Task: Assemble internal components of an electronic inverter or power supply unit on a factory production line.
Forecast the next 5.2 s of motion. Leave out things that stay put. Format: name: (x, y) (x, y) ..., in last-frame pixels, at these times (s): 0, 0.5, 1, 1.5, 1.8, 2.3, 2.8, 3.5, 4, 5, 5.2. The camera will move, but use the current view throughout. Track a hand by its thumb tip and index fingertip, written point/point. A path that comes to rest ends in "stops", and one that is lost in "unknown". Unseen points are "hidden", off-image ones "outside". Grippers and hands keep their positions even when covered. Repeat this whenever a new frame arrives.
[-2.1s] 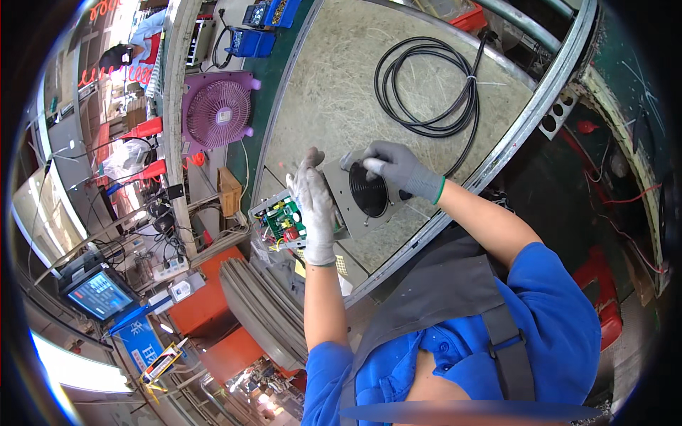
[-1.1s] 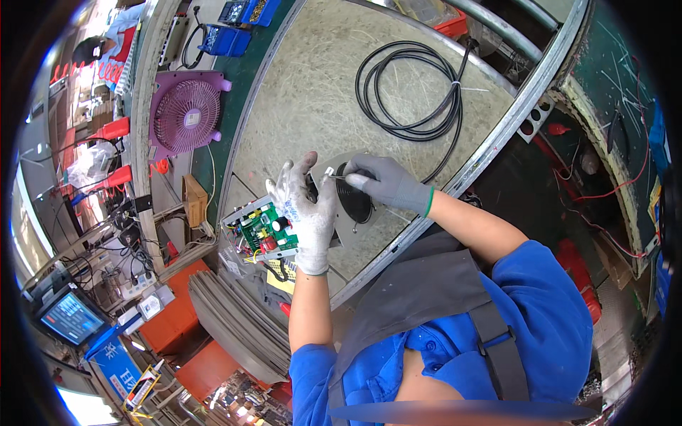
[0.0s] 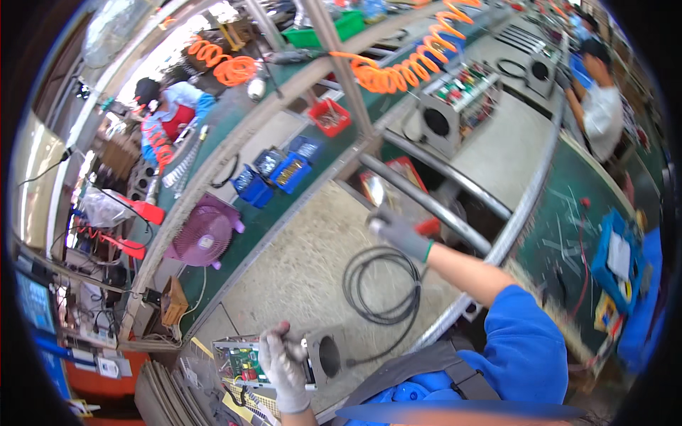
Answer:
pneumatic screwdriver with orange hose: (293, 56) (310, 63) (414, 313) (405, 324) (412, 325) (399, 330) (374, 345) (378, 339) (376, 340) (382, 348) (387, 347)
left hand: (272, 335)/(287, 328) (332, 309)/(333, 302) (404, 280)/(424, 289) (424, 318)/(425, 310) (355, 345)/(348, 335) (314, 350)/(314, 338) (312, 351)/(308, 345) (312, 352)/(309, 344) (311, 352)/(308, 343) (316, 350)/(311, 340) (318, 353)/(312, 337)
right hand: (367, 225)/(368, 221) (329, 80)/(335, 76) (475, 334)/(458, 328) (447, 298)/(418, 303) (419, 331)/(405, 321) (420, 348)/(400, 322) (400, 360)/(376, 338) (389, 352)/(372, 347) (387, 355)/(373, 349) (378, 340)/(384, 352) (393, 348)/(400, 353)

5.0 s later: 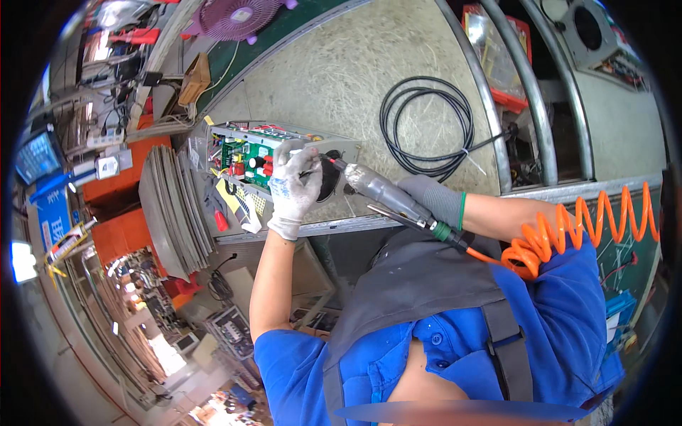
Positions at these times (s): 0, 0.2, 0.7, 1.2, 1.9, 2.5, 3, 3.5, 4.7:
open metal inverter unit: (277, 162) (276, 162) (277, 161) (277, 160) (272, 162) (270, 162) (264, 159) (281, 148) (281, 148)
pneumatic screwdriver with orange hose: (389, 197) (395, 197) (380, 193) (376, 181) (456, 139) hidden hidden hidden hidden
metal tweezers: hidden hidden hidden hidden hidden hidden hidden (367, 176) (264, 196)
left hand: (316, 164)/(314, 151) (317, 169)/(317, 148) (316, 169)/(312, 138) (316, 169)/(311, 139) (322, 153)/(315, 138) (305, 147)/(294, 135) (303, 144)/(289, 126) (265, 196)/(240, 179) (256, 217)/(248, 208)
right hand: (390, 185)/(389, 202) (400, 203)/(404, 212) (382, 226)/(387, 173) (390, 217)/(379, 161) (443, 161)/(444, 121) unknown

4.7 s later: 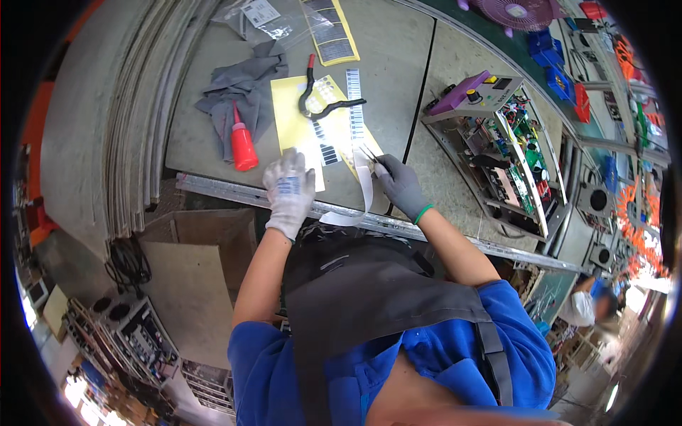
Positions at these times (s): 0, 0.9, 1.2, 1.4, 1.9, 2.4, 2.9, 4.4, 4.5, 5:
metal tweezers: (370, 155) (369, 154) (369, 156) hidden hidden hidden (379, 177) (348, 154) stops
long white barcode label strip: (358, 138) (359, 128) (354, 134) (354, 134) (354, 134) (340, 150) (348, 142) (374, 119) stops
strip of small black labels: (327, 152) (327, 152) hidden hidden hidden hidden hidden (345, 179) stops
left hand: (317, 175)/(309, 154) (349, 177)/(357, 151) (339, 181)/(341, 156) (323, 178)/(322, 153) (298, 153)/(289, 139) (296, 175)/(302, 155) (333, 195)/(326, 175) (344, 190)/(341, 163) stops
right hand: (378, 166)/(376, 160) (370, 163)/(374, 160) (367, 168)/(369, 161) (357, 169)/(356, 163) (348, 165)/(340, 161) (365, 176)/(354, 171) (384, 179)/(376, 178) (351, 165)/(357, 165) (349, 166)/(356, 166) (347, 162)/(351, 162)

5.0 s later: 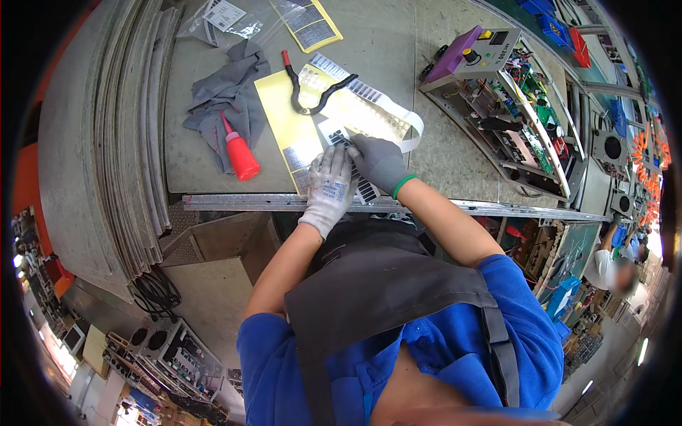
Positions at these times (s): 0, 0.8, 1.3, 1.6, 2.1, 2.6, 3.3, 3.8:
open metal inverter unit: (501, 112) (501, 112) (512, 119) (517, 129) (517, 131) (516, 130) (506, 124) (511, 110)
metal tweezers: (346, 140) (570, 208) (558, 164) (556, 160) (553, 156) (555, 157) (554, 201) (369, 172)
strip of small black labels: (351, 163) (349, 148) stops
left hand: (353, 180)/(346, 152) (349, 137)/(343, 121) (552, 180)/(551, 158) (553, 174)/(554, 160) (556, 173)/(557, 161) (555, 173)/(556, 163) (581, 148)/(552, 145) (321, 190)/(311, 171)
right hand: (351, 148)/(356, 146) (567, 215)/(566, 207) (561, 171)/(554, 161) (558, 165)/(551, 150) (555, 158)/(548, 143) (557, 159)/(549, 143) (559, 200)/(551, 200) (380, 179)/(375, 168)

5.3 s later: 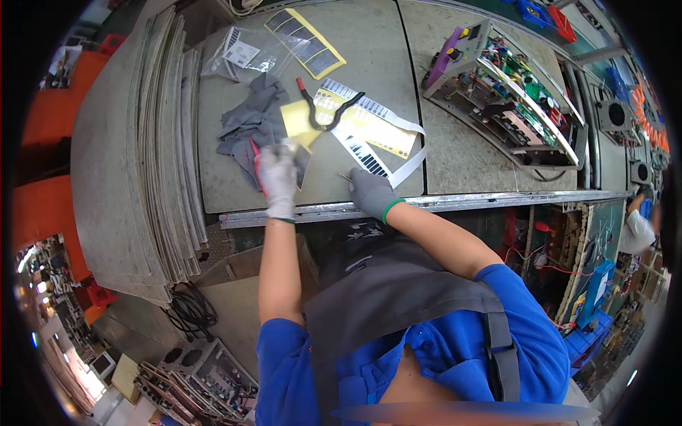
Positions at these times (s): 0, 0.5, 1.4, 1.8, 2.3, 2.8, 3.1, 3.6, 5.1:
open metal inverter unit: (504, 98) (504, 98) (504, 98) (505, 92) (497, 80) (500, 74) (498, 74) (493, 70) (548, 120)
coiled black power cord: (549, 174) (549, 174) (549, 174) (549, 174) (549, 174) (549, 174) (549, 174) (549, 174) (523, 180)
metal tweezers: (345, 177) hidden hidden hidden hidden hidden hidden hidden (540, 249)
yellow backing sheet with silver labels: (298, 133) (331, 162) (350, 162) stops
silver rating label: hidden (356, 185) (516, 167) (578, 189) (575, 153) (566, 143) (561, 140) (558, 137) hidden
small black sticker: hidden hidden hidden hidden (567, 41) (575, 38) (570, 38) (568, 34) (601, 102)
left hand: (288, 147)/(285, 146) (343, 173)/(337, 176) (486, 172)/(503, 159) (546, 153)/(532, 153) (573, 77)/(545, 55) (584, 65)/(554, 50) (577, 64)/(551, 54) (577, 60)/(549, 47) (596, 130)/(584, 140)
right hand: (352, 184)/(356, 182) (362, 178)/(356, 179) (528, 178)/(523, 170) (585, 195)/(584, 189) (586, 147)/(578, 142) (578, 134)/(569, 127) (572, 132)/(563, 125) (568, 130)/(561, 123) (525, 200)/(522, 172)

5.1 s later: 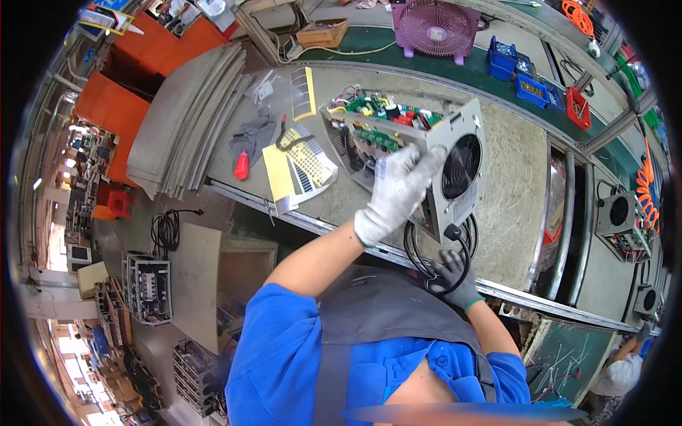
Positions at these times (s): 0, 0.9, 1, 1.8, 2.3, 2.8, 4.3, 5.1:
open metal inverter unit: (410, 160) (446, 186) (449, 188) (412, 227) (422, 214) (446, 211) (415, 185) (415, 185)
coiled black power cord: (439, 250) (556, 254) stops
metal tweezers: (271, 214) (280, 211) (275, 213) (260, 171) (260, 171) (260, 171) hidden hidden
red glue squeeze bottle: (242, 164) (242, 164) (242, 164) (242, 164) (242, 164) (247, 161) (289, 126) (409, 136)
grey cloth rag: (252, 137) (252, 137) (252, 137) (252, 137) (252, 137) (252, 137) (272, 92) (370, 84)
left hand: (435, 151)/(430, 170) (282, 211)/(277, 217) (282, 217)/(284, 224) (360, 163)/(362, 151) (356, 184)/(356, 159) (259, 165)/(238, 157) (260, 95)/(270, 84) (363, 77)/(351, 68)
right hand: (444, 278)/(447, 245) (523, 199)/(533, 190) (526, 203)/(534, 196) (507, 298)/(494, 278) (505, 285)/(495, 266) (508, 251)/(494, 251) (273, 137)/(298, 120) (396, 146)/(422, 138)

